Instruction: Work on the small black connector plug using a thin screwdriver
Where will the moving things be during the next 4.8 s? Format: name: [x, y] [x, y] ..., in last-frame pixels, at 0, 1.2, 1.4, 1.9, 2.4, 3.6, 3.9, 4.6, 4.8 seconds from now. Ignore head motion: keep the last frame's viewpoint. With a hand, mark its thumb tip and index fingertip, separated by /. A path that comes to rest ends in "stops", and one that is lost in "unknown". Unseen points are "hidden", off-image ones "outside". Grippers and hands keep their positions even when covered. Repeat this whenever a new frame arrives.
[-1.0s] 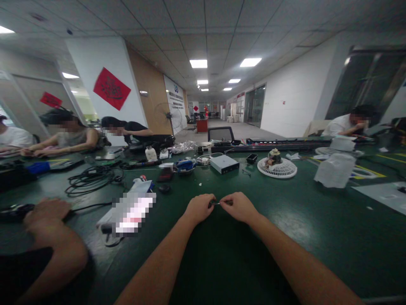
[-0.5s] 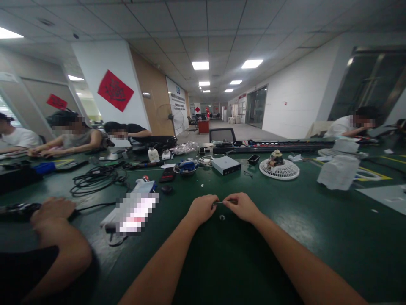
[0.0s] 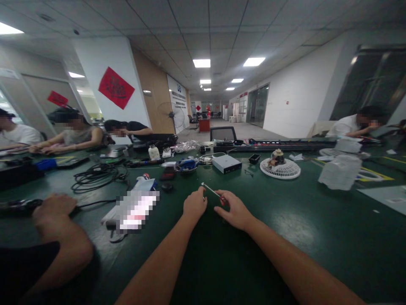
small black connector plug: [204, 197] [206, 197] [205, 198] [214, 202] [217, 202] [224, 204] stops
thin red-handled screwdriver: [217, 194] [222, 198] [225, 199] [232, 186] [228, 188] [230, 189] [229, 191] [232, 189] [229, 191]
left hand: [208, 198]/[204, 192] [209, 199]/[206, 196] [208, 199]/[205, 196] [220, 204]/[220, 197] [223, 206]/[221, 201] [227, 209]/[227, 203] stops
right hand: [215, 209]/[217, 203] [222, 209]/[225, 207] [225, 208]/[228, 208] [227, 194]/[228, 194] [222, 198]/[222, 196] [225, 197]/[227, 197] stops

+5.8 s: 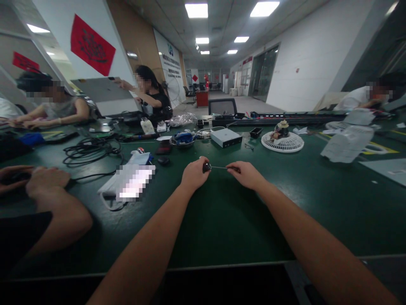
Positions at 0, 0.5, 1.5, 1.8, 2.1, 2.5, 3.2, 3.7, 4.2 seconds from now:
left hand: [211, 169]/[208, 163] [214, 170]/[211, 164] [216, 175]/[215, 168] [217, 175]/[216, 168] [217, 175]/[215, 168] [217, 174]/[215, 168] [217, 175]/[216, 169] [218, 173]/[216, 167] [205, 162]/[202, 156]
right hand: [227, 170]/[227, 168] [226, 172]/[226, 170] [228, 162]/[229, 167] [229, 159]/[228, 163] [228, 162]/[228, 167] [229, 161]/[227, 164] [225, 166]/[225, 168] [224, 168]/[223, 171] [214, 180]/[213, 173]

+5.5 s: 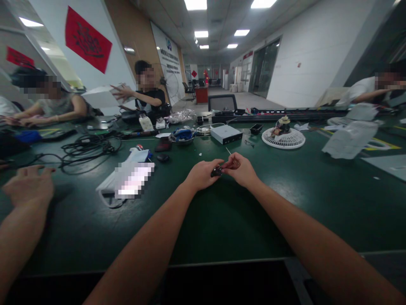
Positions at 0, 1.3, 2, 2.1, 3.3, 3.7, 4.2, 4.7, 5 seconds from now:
small black connector plug: [216, 171] [211, 165] [213, 168] [213, 168] [208, 164] [206, 165] [209, 166] [216, 171] [215, 171]
thin red-handled screwdriver: [232, 158] [232, 159] [230, 162] [230, 163] [233, 156] [224, 170] [230, 164] [231, 159] [229, 160]
left hand: [222, 175]/[223, 163] [219, 168]/[216, 159] [221, 170]/[219, 161] [221, 170]/[219, 161] [212, 165]/[209, 159] [210, 164]/[207, 160] [214, 167]/[212, 161] [223, 175]/[224, 162] [223, 175]/[223, 163]
right hand: [222, 164]/[222, 162] [232, 154]/[228, 158] [229, 156]/[226, 161] [228, 156]/[226, 161] [223, 163]/[221, 161] [217, 180]/[217, 177] [221, 173]/[222, 172] [221, 167]/[222, 166] [220, 170]/[221, 169]

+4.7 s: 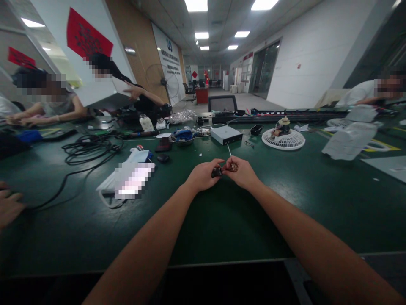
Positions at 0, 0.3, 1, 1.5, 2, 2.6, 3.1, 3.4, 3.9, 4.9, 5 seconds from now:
left hand: [224, 176]/[224, 163] [223, 175]/[223, 163] [224, 176]/[224, 164] [225, 177]/[225, 166] [223, 175]/[226, 168] [218, 167]/[216, 159] stops
right hand: [221, 168]/[222, 167] [220, 171]/[221, 169] [222, 168]/[224, 167] [222, 168]/[224, 166] [224, 165]/[226, 166] [227, 158]/[225, 164] [234, 154]/[229, 160] [229, 157]/[226, 161] stops

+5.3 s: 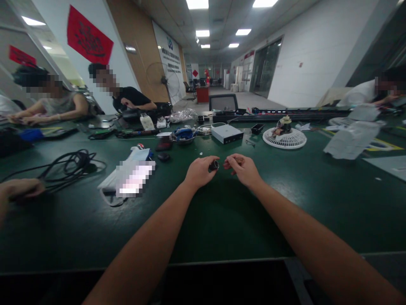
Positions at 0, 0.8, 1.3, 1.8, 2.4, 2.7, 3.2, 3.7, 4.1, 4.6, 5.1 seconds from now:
right hand: [227, 157]/[225, 161] [226, 158]/[224, 163] [224, 159]/[221, 163] [224, 160]/[221, 163] [220, 165]/[220, 168] [222, 162]/[220, 166] [221, 163]/[220, 168] [221, 164]/[220, 169] [221, 162]/[220, 167] stops

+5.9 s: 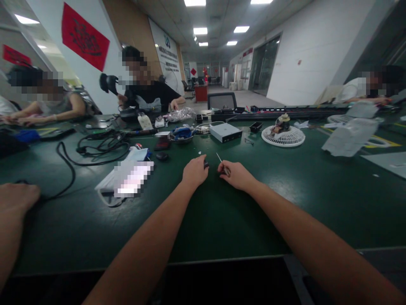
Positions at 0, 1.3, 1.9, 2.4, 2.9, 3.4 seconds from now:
small black connector plug: [206, 165] [214, 169] stops
thin red-handled screwdriver: [223, 165] hidden [227, 159] stops
left hand: [210, 165]/[207, 157] [220, 172]/[221, 163] [220, 172]/[220, 162] [219, 172]/[220, 162] [221, 173]/[223, 163] [221, 172]/[223, 164]

